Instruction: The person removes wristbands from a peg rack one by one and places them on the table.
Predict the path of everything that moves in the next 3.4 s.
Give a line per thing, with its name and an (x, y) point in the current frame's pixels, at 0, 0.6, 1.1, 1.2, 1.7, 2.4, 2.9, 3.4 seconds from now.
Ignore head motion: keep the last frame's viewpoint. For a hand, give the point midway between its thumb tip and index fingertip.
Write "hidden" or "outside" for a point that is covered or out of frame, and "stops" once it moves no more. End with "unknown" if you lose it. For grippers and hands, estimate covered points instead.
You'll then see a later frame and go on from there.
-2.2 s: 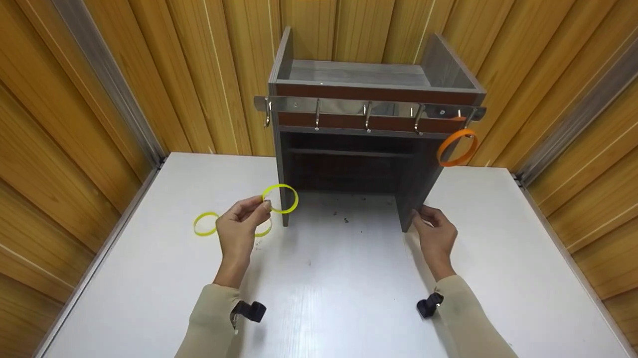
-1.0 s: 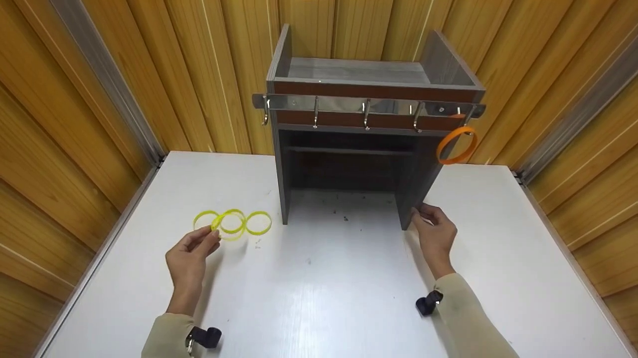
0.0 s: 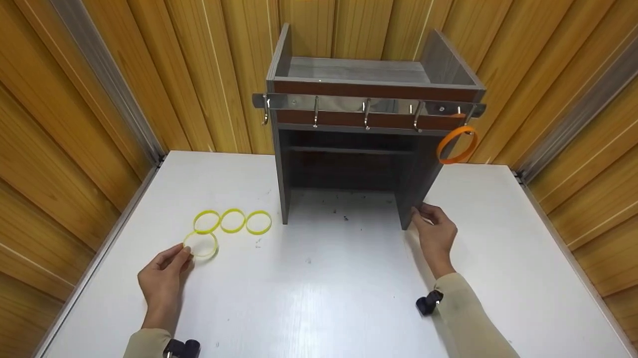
left hand: (191, 250) (187, 256) (189, 258) (189, 258) (188, 258) (214, 229) (257, 208) (299, 196)

